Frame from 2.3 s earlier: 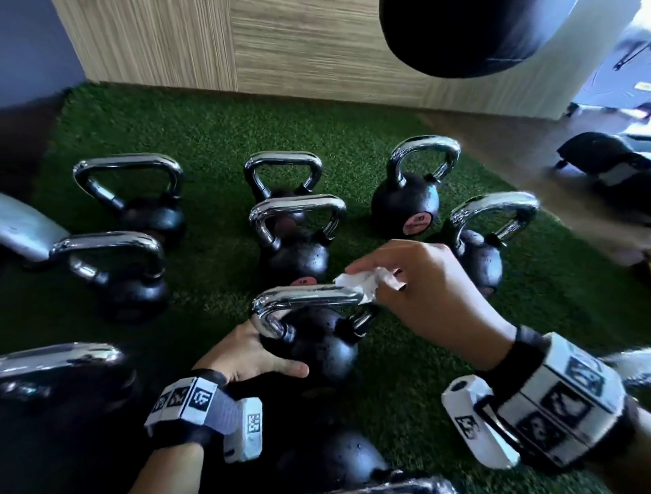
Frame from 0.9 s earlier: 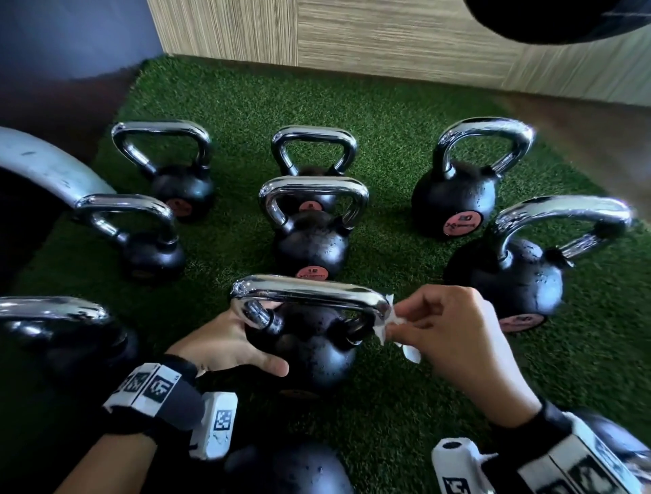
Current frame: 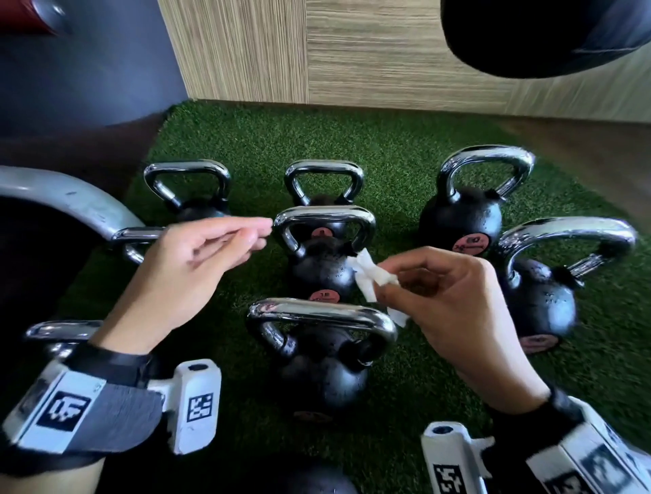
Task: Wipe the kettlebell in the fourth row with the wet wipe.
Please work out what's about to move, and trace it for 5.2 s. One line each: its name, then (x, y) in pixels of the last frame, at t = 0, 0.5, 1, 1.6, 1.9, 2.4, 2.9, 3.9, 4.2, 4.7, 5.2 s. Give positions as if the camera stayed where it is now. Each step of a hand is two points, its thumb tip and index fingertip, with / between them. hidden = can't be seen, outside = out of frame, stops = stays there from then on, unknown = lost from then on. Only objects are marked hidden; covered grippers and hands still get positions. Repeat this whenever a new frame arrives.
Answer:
white wet wipe: (374, 280) (316, 281) (326, 314) (246, 322) (249, 336) (277, 318) (313, 292) (325, 325) (325, 375) (317, 391) (305, 317)
black kettlebell with chrome handle: (319, 359) (319, 359) (328, 357) (322, 353) (323, 355) (328, 349) (330, 335) (331, 332) (334, 333) (331, 334) (327, 338)
left hand: (251, 240)/(270, 222) (308, 283)/(336, 269) (327, 313)/(337, 293) (240, 330)/(246, 306) (255, 338)/(258, 326) (287, 321)/(270, 338) (318, 302)/(315, 312) (310, 334)/(313, 321) (312, 387)/(312, 371) (316, 387)/(316, 377) (306, 322)/(303, 313)
right hand: (371, 293)/(376, 277) (311, 291)/(342, 261) (352, 372)/(365, 352) (349, 366)/(359, 353) (351, 366)/(361, 352) (377, 391)/(371, 384) (339, 362)/(346, 315) (341, 359)/(349, 314) (340, 361)/(349, 314) (341, 362)/(347, 316) (317, 329)/(313, 292)

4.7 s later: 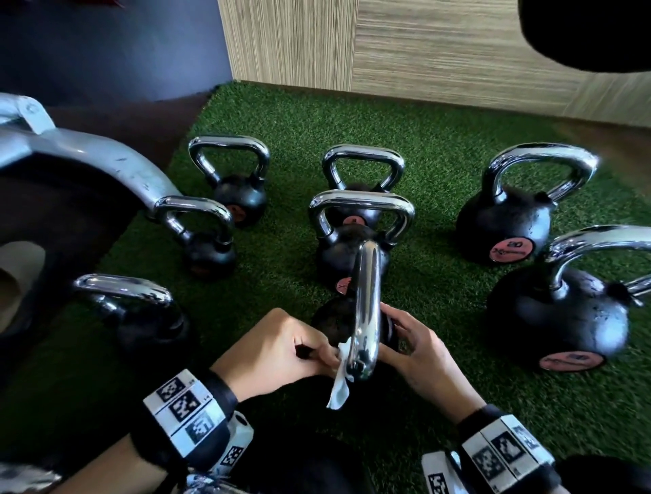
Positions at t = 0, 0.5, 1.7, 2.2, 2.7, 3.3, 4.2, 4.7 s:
white wet wipe: (341, 374) (342, 296) (379, 265) (387, 257) (381, 262) (368, 320) (364, 356) (367, 346)
black kettlebell with chrome handle: (358, 321) (363, 320) (361, 325) (361, 311) (359, 306) (356, 304) (350, 319) (348, 322)
left hand: (340, 370)/(341, 361) (343, 301)/(340, 291) (357, 387)/(362, 282) (355, 368)/(371, 294) (347, 357)/(364, 296) (344, 358)/(355, 311) (346, 372)/(364, 312) (343, 356)/(355, 308)
right hand: (367, 350)/(375, 305) (353, 309)/(352, 272) (375, 270)/(380, 256) (381, 257)/(384, 242) (383, 264)/(380, 245) (365, 329)/(374, 313) (353, 343)/(342, 346) (359, 336)/(344, 326)

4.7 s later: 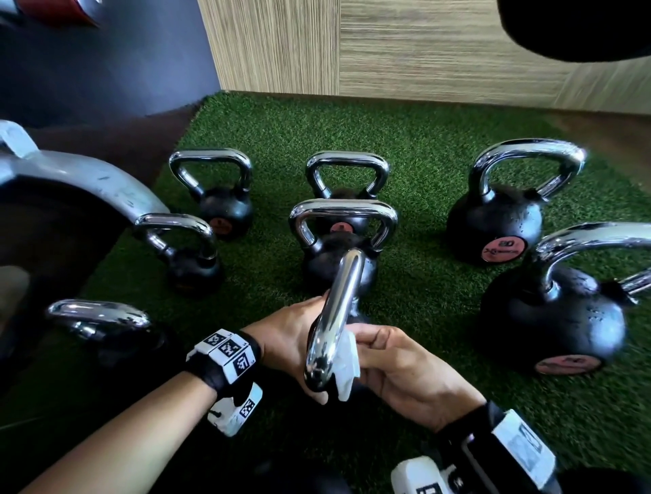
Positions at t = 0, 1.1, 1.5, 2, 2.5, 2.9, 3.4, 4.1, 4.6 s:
white wet wipe: (346, 364) (338, 273) (328, 292) (358, 377) (393, 335) (395, 310) (416, 314) outside outside
black kettlebell with chrome handle: (334, 334) (341, 333) (340, 334) (335, 333) (331, 335) (328, 342) (317, 350) stops
left hand: (329, 370)/(339, 320) (325, 394)/(345, 299) (327, 403)/(350, 304) (337, 277)/(363, 267) (306, 303)/(296, 284) (289, 319)/(268, 306) (248, 335)/(259, 302) outside outside
right hand: (338, 353)/(322, 343) (357, 276)/(363, 277) (348, 295)/(357, 295) (294, 344)/(347, 355) (358, 356)/(376, 346) (370, 338)/(381, 312) (405, 321)/(398, 300) outside outside

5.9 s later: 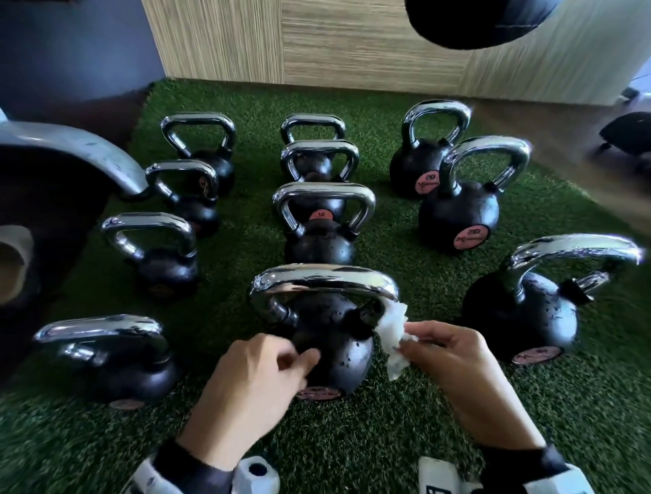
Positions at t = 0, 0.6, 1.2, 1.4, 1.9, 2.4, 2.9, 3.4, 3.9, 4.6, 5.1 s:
white wet wipe: (393, 334) (344, 345) (286, 268) (296, 271) (259, 319) (295, 270) (312, 272) (315, 245) (330, 287) (326, 356) (302, 280)
larger black kettlebell with chrome handle: (323, 331) (323, 331) (320, 331) (320, 331) (323, 330) (333, 318) (327, 314) (330, 313) (335, 314) (330, 312) (332, 320)
left hand: (323, 350)/(302, 381) (329, 336)/(339, 312) (285, 259)/(287, 243) (292, 266)/(297, 249) (248, 311)/(261, 302) (302, 277)/(294, 293) (308, 273)/(308, 260) (313, 252)/(310, 234) (330, 317)/(330, 288) (323, 372)/(336, 353) (294, 304)/(295, 273)
right hand: (397, 343)/(396, 330) (379, 353)/(398, 321) (346, 333)/(355, 308) (346, 335)/(355, 306) (346, 334)/(357, 310) (353, 376)/(367, 362) (329, 315)/(338, 285) (332, 316)/(340, 286) (338, 318)/(340, 286) (332, 318)/(339, 291) (326, 290)/(322, 257)

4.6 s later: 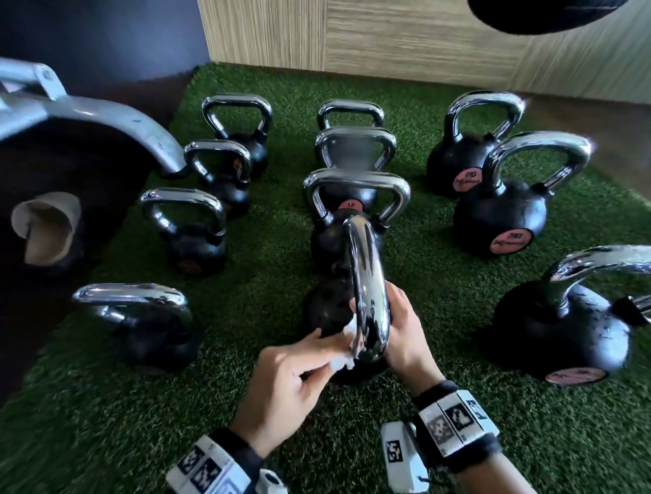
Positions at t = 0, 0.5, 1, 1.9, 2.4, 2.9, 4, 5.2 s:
white wet wipe: (345, 346) (328, 264) (387, 236) (377, 256) (379, 208) (351, 250) (299, 309) (379, 238)
larger black kettlebell with chrome handle: (352, 304) (356, 310) (356, 310) (355, 293) (352, 293) (346, 285) (342, 303) (346, 302)
left hand: (340, 363)/(356, 345) (319, 287)/(322, 257) (318, 286)/(320, 250) (361, 357)/(366, 273) (355, 345)/(359, 276) (353, 324)/(358, 275) (339, 359)/(350, 305) (346, 359)/(355, 269)
right hand: (354, 310)/(364, 283) (354, 276)/(352, 242) (391, 259)/(397, 230) (370, 255)/(372, 250) (381, 225)/(383, 204) (349, 273)/(356, 256) (335, 314)/(324, 323) (356, 264)/(371, 255)

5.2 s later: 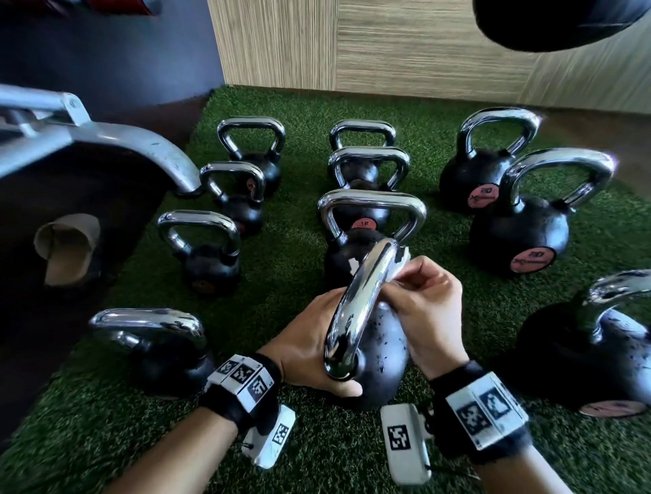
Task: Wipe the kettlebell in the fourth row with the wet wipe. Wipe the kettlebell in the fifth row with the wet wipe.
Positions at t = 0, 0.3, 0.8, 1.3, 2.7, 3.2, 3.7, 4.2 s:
white wet wipe: (397, 262) (403, 258) (396, 251) (389, 244) outside outside outside outside
left hand: (365, 390)/(373, 295) (366, 387)/(370, 285) (362, 394)/(350, 284) (375, 349)/(362, 261) (608, 365)/(585, 330) (639, 354)/(579, 339) (650, 350)/(584, 338) outside/(583, 337)
right hand: (373, 288)/(389, 280) (392, 280)/(392, 279) (378, 273)/(398, 291) (392, 252)/(370, 242) outside outside outside outside

